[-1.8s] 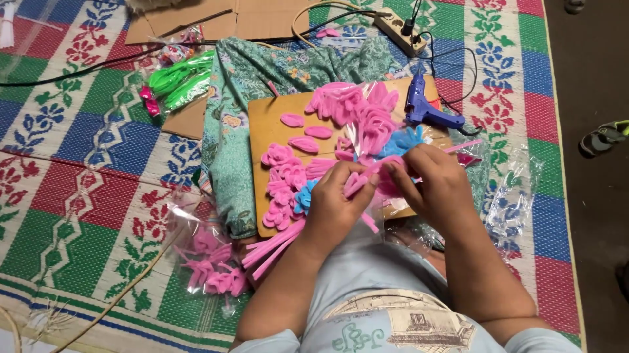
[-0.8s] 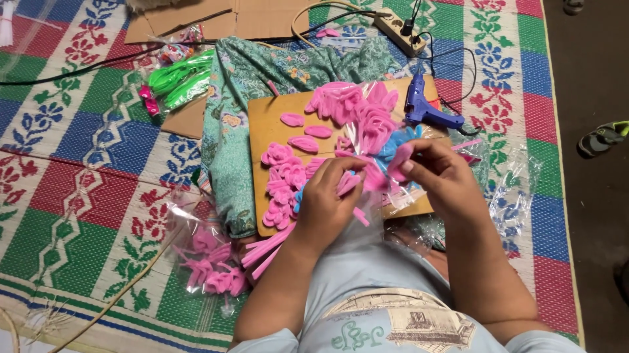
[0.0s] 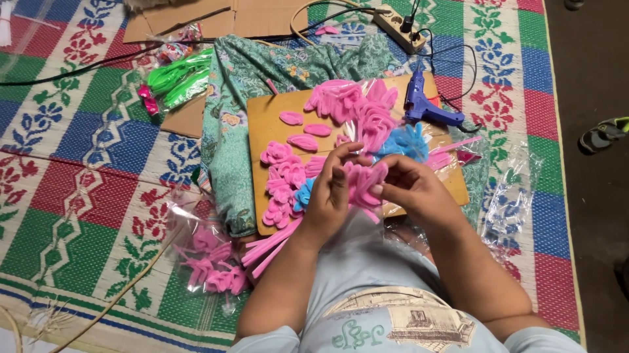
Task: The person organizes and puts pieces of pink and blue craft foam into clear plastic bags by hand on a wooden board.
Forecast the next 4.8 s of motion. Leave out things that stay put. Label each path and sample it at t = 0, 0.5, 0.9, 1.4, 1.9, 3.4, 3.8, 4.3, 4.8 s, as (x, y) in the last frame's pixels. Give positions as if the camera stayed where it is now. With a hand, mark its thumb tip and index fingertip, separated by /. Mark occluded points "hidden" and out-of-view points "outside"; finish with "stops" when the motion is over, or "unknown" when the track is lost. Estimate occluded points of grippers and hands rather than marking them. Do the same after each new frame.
pink pipe-cleaner petal bunch: (364, 183) (359, 184) (369, 187) (389, 186) (475, 165) (435, 184) (440, 206) (355, 178) (367, 182)
left hand: (340, 170)/(362, 143) (328, 171)/(362, 133) (355, 178)/(355, 130) (377, 195)/(381, 178) (375, 181)/(373, 162) (419, 193)/(422, 178) (444, 225)/(427, 165) (362, 166)/(357, 144) (377, 185)/(382, 161)
right hand: (373, 190)/(374, 174) (362, 194)/(363, 162) (367, 198)/(364, 175) (391, 202)/(394, 177) (485, 178)/(480, 151) (439, 188)/(454, 183) (448, 211)/(457, 201) (449, 198)/(445, 195) (407, 188)/(395, 165)

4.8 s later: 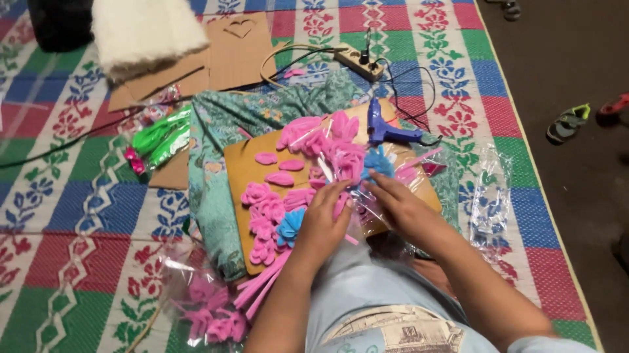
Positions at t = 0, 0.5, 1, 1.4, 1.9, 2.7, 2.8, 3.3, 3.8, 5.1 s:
pink pipe-cleaner petal bunch: (341, 203) (342, 195) (340, 195) (338, 196) (335, 195) (351, 207) (351, 206) (370, 195) (371, 195) (379, 203)
clear zip bag of pink petals: (344, 160) (347, 151) (343, 148) (341, 147) stops
left hand: (352, 205)/(353, 181) (349, 199)/(353, 176) (349, 197)/(349, 178) (347, 198)/(347, 178) (343, 196)/(340, 176) (355, 198)/(342, 159) (359, 197)/(342, 157) (367, 209)/(350, 158) (353, 194)/(357, 172) (377, 205)/(369, 189)
right hand: (380, 204)/(365, 183) (359, 191)/(351, 174) (352, 191)/(349, 161) (353, 190)/(350, 171) (370, 197)/(356, 173) (371, 218)/(367, 206) (365, 221)/(367, 207) (372, 198)/(374, 183) (375, 201)/(373, 187) (412, 230)/(387, 214)

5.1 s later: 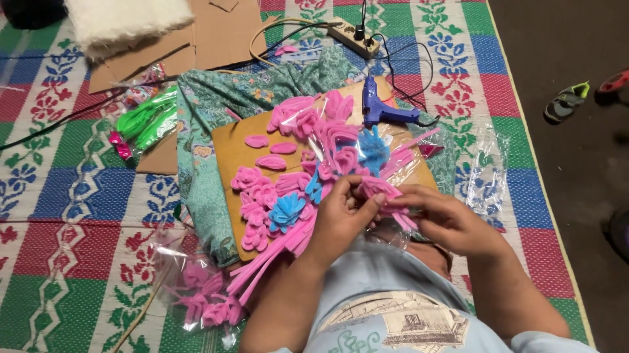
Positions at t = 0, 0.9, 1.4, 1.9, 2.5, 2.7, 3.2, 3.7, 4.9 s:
pink pipe-cleaner petal bunch: (383, 195) (374, 182) (363, 158) (350, 146) hidden hidden hidden hidden hidden
clear zip bag of pink petals: (339, 143) (336, 141) (338, 143) (338, 141) (328, 144) (328, 141) (317, 145) (328, 132) (337, 168)
left hand: (382, 198)/(372, 181) (367, 191)/(367, 162) (359, 190)/(360, 159) (361, 191)/(363, 162) (366, 197)/(370, 168) (362, 197)/(363, 169) (375, 197)/(366, 182) (299, 164)/(274, 148) (297, 185)/(291, 152)
right hand: (418, 222)/(391, 206) (387, 202)/(382, 176) (375, 183)/(370, 161) (371, 173)/(368, 151) (359, 176)/(358, 163) (362, 182)/(357, 159) (371, 160)/(351, 151) (391, 123)/(369, 117) (415, 170)/(390, 163)

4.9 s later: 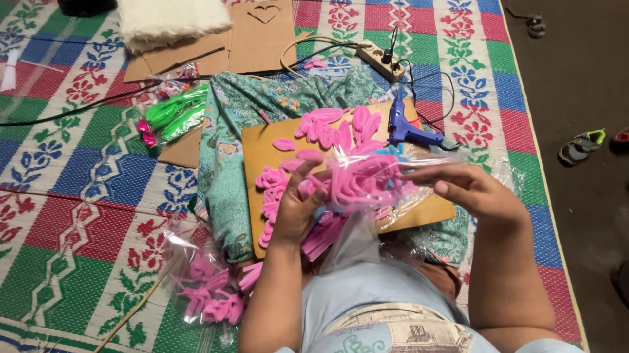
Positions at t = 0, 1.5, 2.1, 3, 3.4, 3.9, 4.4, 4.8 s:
clear zip bag of pink petals: (366, 179) (363, 160) (367, 167) (370, 182) (376, 181) (411, 173) (403, 181) (392, 185)
left hand: (321, 192)/(318, 161) (330, 167)/(336, 150) (349, 180)/(336, 148) (359, 169)/(350, 170) (363, 168)/(355, 150) (342, 167)/(329, 135) (294, 169)/(296, 159) (307, 187)/(313, 178)
right hand: (437, 190)/(413, 181) (389, 172)/(378, 140) (380, 172)/(375, 145) (373, 177)/(371, 164) (376, 166)/(373, 162) (436, 145)/(428, 145) (419, 161)/(412, 153) (403, 160)/(421, 139)

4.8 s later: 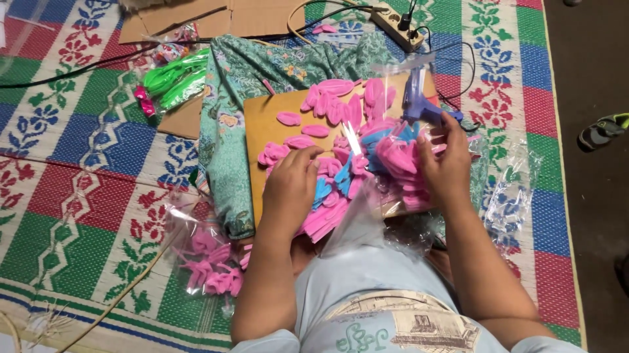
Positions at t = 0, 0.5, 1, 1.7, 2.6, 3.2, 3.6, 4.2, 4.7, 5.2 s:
clear zip bag of pink petals: (406, 162) (404, 165) (404, 164) (405, 167) (390, 110) (375, 122) stops
pink oval petal: (316, 130) (316, 130) (316, 130) (316, 130) (316, 130) (317, 129) (318, 125) (377, 158) (380, 167) (381, 168)
left hand: (315, 162)/(321, 152) (321, 173)/(323, 156) (323, 161)/(322, 142) (320, 169)/(319, 150) (291, 156)/(293, 140) (306, 138)/(307, 130) (311, 133)/(309, 122) (372, 168)/(370, 152) (372, 163)/(373, 151) (375, 162)/(377, 153)
right hand: (419, 135)/(442, 112) (423, 140)/(435, 115) (414, 146)/(424, 123) (420, 158)/(429, 151) (413, 122)/(415, 121) (404, 142)/(402, 166) (391, 168)/(388, 181) (375, 155)/(371, 150) (381, 160)/(377, 153) (381, 159)/(382, 153)

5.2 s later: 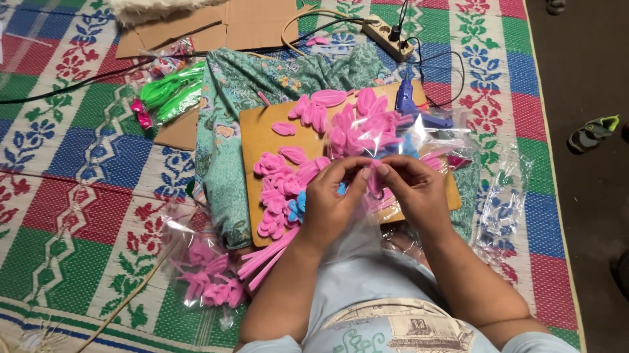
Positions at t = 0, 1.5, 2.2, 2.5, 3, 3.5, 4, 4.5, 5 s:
pink oval petal: (374, 176) (381, 173) (383, 177) (385, 177) (381, 176) (371, 182) (378, 179) (382, 187) (382, 189)
left hand: (369, 171)/(371, 162) (367, 177)/(366, 171) (377, 187)/(373, 191) (380, 189)/(376, 192) (362, 179)/(359, 178) (363, 178)/(360, 175) (367, 182)/(364, 186) (376, 191)/(368, 195) (375, 191)/(370, 200)
right hand: (375, 167)/(376, 161) (389, 171)/(388, 171) (389, 165)/(380, 176) (390, 162)/(381, 175) (381, 176)/(371, 187) (382, 180)/(376, 189) (385, 175)/(377, 200) (387, 169)/(390, 195) (390, 167)/(392, 192)

